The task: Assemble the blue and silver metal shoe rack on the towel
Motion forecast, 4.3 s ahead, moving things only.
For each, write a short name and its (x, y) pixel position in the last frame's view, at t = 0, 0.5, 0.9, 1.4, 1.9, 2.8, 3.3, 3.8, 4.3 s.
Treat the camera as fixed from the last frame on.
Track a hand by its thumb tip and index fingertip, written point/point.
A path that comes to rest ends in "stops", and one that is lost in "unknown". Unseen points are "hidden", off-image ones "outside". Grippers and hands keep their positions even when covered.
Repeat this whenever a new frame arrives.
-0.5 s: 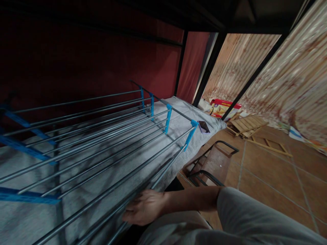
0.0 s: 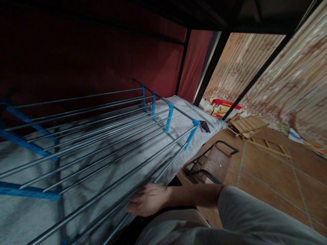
silver metal rod: (143, 197) (137, 207) (138, 200) (144, 188) (140, 177) (144, 180) (145, 181) stops
right hand: (133, 213)/(134, 210) (131, 220)/(135, 210) (131, 217)/(128, 210) (129, 207)/(129, 203) (125, 195)/(127, 189) (126, 198)/(128, 194) (128, 199)/(131, 194) (130, 198)/(133, 193) (130, 199)/(133, 194)

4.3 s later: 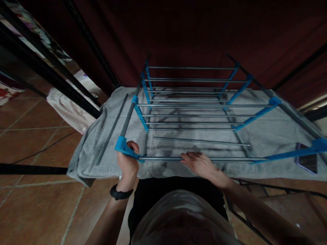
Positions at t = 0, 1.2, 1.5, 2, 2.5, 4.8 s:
silver metal rod: (199, 159) (193, 161) (196, 160) (199, 159) (199, 159) (193, 157)
silver metal rod: (201, 141) (201, 141) (201, 141) (201, 141) (201, 141) (193, 138)
left hand: (121, 143)/(135, 153) (126, 145)/(138, 153) (127, 145)/(138, 153) (126, 143)/(137, 156) (125, 143)/(135, 156) (128, 144)/(135, 150)
right hand: (183, 162)/(184, 160) (181, 165)/(181, 160) (181, 164)/(182, 161) (182, 162)/(183, 160) (182, 161)/(183, 159) (193, 140)/(185, 139)

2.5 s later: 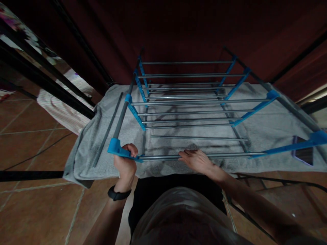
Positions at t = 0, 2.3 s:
silver metal rod: (198, 156) (191, 154)
silver metal rod: (199, 138) (191, 136)
right hand: (180, 159)/(182, 157) (191, 138)/(183, 137)

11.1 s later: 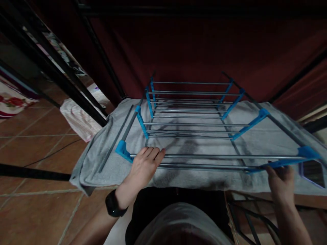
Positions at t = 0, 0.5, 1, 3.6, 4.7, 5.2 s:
silver metal rod: (215, 157) (216, 156) (215, 157) (224, 154) (194, 145) (185, 165)
left hand: (158, 156)/(165, 151) (149, 156)/(142, 141) (145, 153)/(98, 143) (140, 150)/(124, 141) (135, 150)/(124, 140) unknown
right hand: (264, 167)/(274, 165) (273, 172)/(304, 168) (258, 162)/(251, 154) (252, 161)/(252, 158) (216, 153)/(212, 152) (183, 168)/(184, 165)

